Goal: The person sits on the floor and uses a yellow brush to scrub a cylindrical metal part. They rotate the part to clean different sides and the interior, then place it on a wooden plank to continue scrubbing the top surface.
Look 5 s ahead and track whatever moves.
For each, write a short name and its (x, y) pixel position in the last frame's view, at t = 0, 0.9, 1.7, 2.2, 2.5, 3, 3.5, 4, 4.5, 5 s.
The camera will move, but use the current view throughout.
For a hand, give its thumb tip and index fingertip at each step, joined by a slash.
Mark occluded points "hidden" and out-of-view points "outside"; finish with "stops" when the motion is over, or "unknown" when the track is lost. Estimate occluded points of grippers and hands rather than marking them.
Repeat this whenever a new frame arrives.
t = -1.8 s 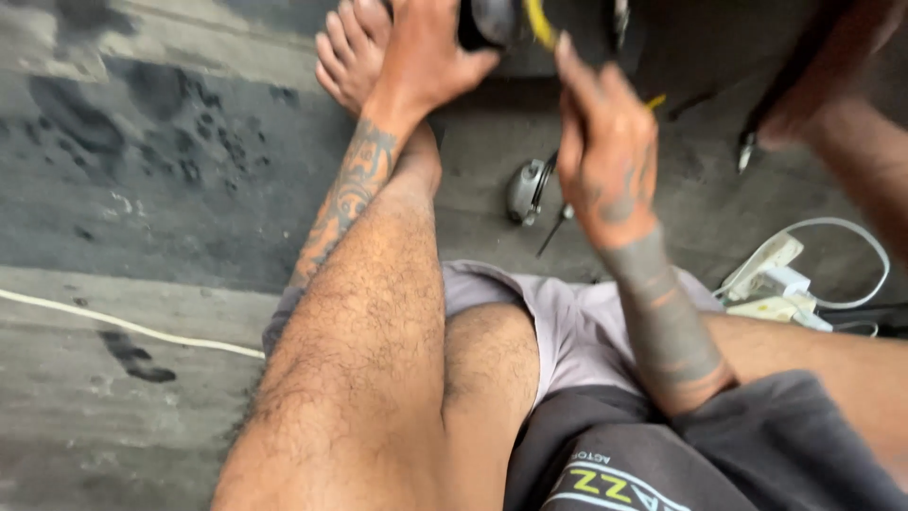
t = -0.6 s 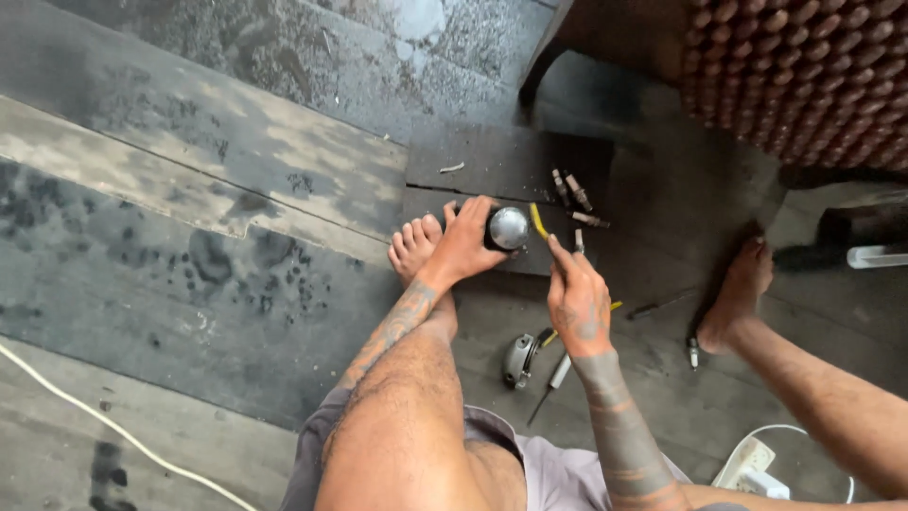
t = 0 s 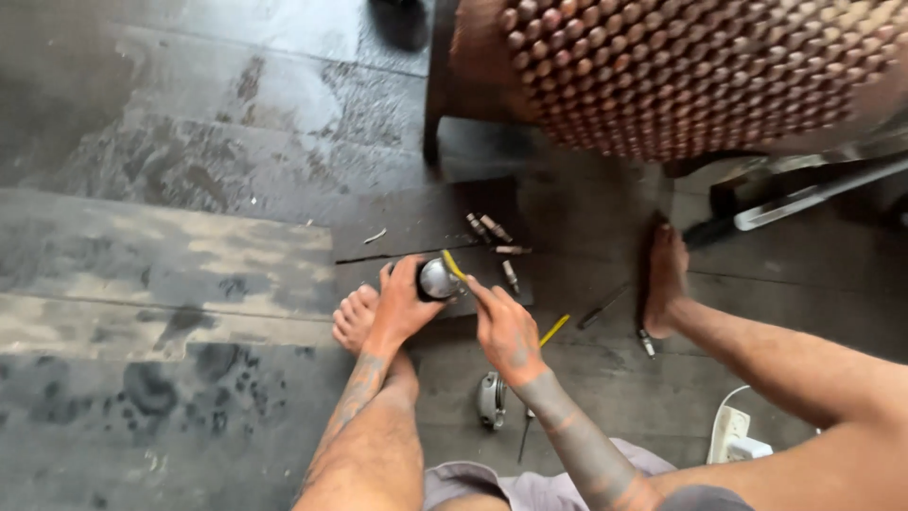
yellow brush: (470, 282) (475, 298) (469, 284) (474, 283) (475, 290) (471, 276) (474, 298) (467, 276) (470, 305) (462, 273)
right hand: (478, 304)/(467, 283) (480, 315)/(465, 295) (482, 308)/(467, 287) (483, 304)/(469, 282) (484, 307)/(470, 286) (482, 303)/(467, 281) (482, 314)/(466, 292) (478, 303)/(464, 280) (478, 322)/(464, 301) (473, 296)/(458, 275)

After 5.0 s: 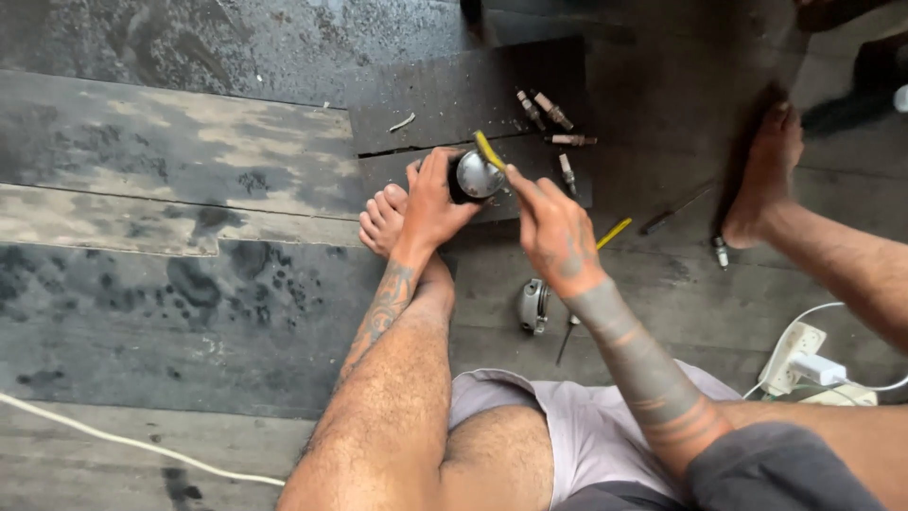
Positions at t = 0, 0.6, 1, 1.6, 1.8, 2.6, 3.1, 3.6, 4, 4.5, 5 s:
yellow brush: (511, 173) (528, 173) (529, 169) (529, 173) (539, 196) (524, 183) (550, 210) (521, 191) (518, 190) (555, 185) (515, 193)
right hand: (523, 201)/(506, 175) (540, 202)/(524, 177) (541, 202)/(525, 179) (540, 198)/(525, 174) (546, 215)/(531, 192) (549, 202)/(525, 174) (564, 223)/(540, 200) (543, 208)/(517, 193) (546, 209)/(520, 190) (555, 195)/(539, 180) (522, 201)/(508, 190)

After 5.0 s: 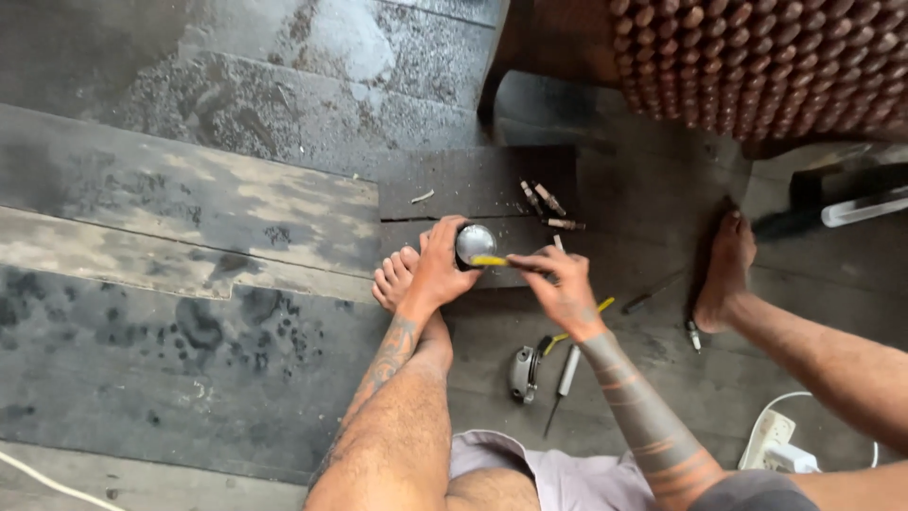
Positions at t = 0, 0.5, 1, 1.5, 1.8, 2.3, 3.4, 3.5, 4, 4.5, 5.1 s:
yellow brush: (518, 263) (549, 251) (525, 243) (518, 243) (519, 232) (516, 234) (530, 223) (535, 222) (530, 234) (522, 234) (524, 222)
right hand: (523, 270)/(512, 259) (541, 261)/(533, 253) (531, 245)/(522, 242) (529, 249)/(518, 247) (531, 236)/(521, 235) (527, 233)/(515, 232) (529, 232)/(520, 226) (533, 232)/(522, 223) (529, 244)/(519, 237) (527, 237)/(516, 232) (521, 229)/(510, 229)

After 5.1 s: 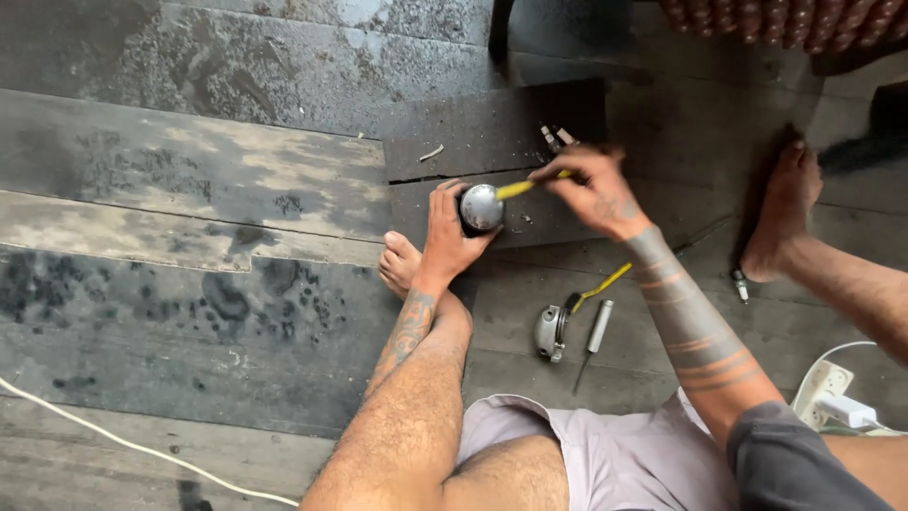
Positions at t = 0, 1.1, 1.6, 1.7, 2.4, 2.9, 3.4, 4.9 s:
right hand: (543, 186)/(530, 186) (556, 182)/(548, 182) (555, 187)/(549, 188) (553, 196)/(547, 194) (548, 188)/(542, 190) (547, 195)/(534, 195) (544, 191)/(532, 194) (510, 202)/(532, 197)

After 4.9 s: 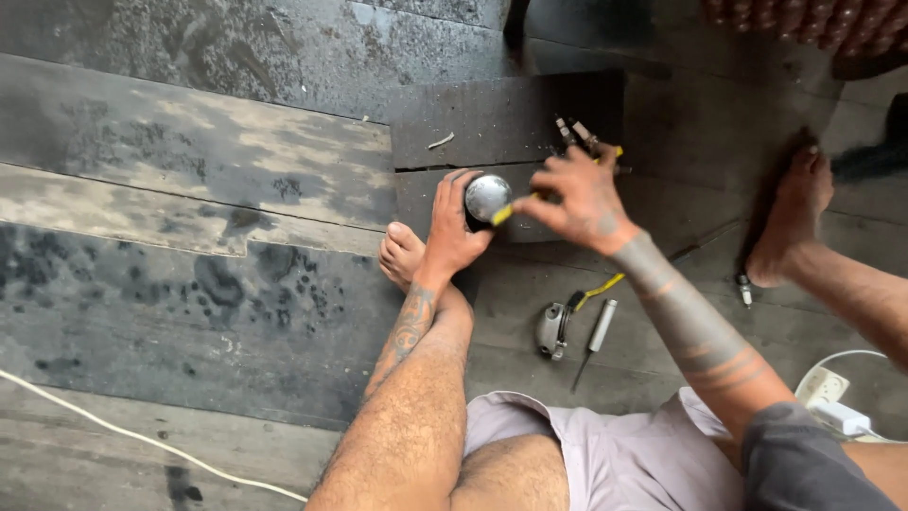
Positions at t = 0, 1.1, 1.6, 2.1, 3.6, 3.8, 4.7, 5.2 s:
yellow brush: (550, 189) (560, 173) (558, 174) (545, 195) (560, 173) (566, 180) (554, 171) (559, 171)
right hand: (522, 200)/(544, 196) (524, 195)/(544, 187) (504, 201)/(540, 189) (506, 214)/(527, 198) (515, 204)/(535, 195) (521, 198)/(546, 192) (511, 185)/(543, 191) (509, 191)/(527, 184)

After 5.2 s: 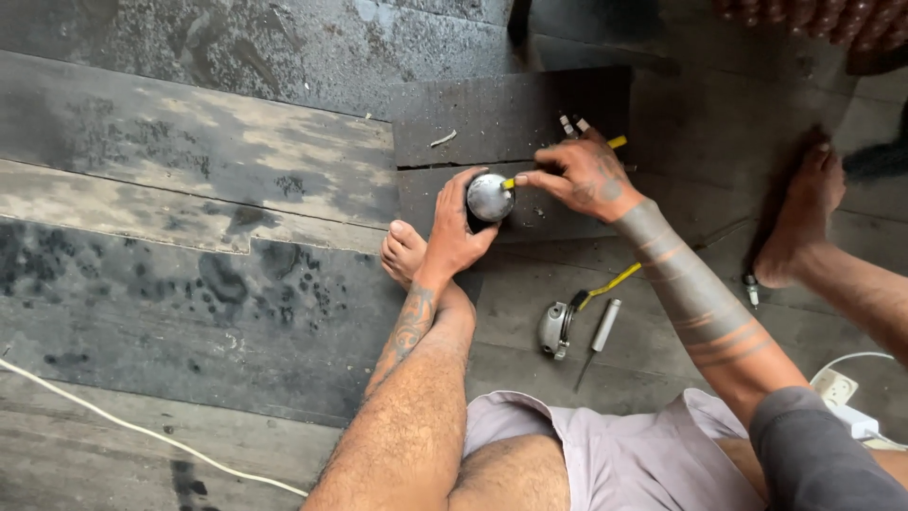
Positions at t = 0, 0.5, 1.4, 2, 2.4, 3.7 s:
yellow brush: (562, 165) (561, 162) (551, 198) (573, 169) (562, 175) (556, 177)
left hand: (496, 227)/(485, 171) (496, 229)/(484, 172) (517, 221)/(501, 168) stops
right hand: (511, 185)/(529, 178) (511, 183)/(533, 177) (524, 208)/(558, 205) (546, 178)/(561, 185) (527, 188)/(556, 185) (511, 188)/(536, 194)

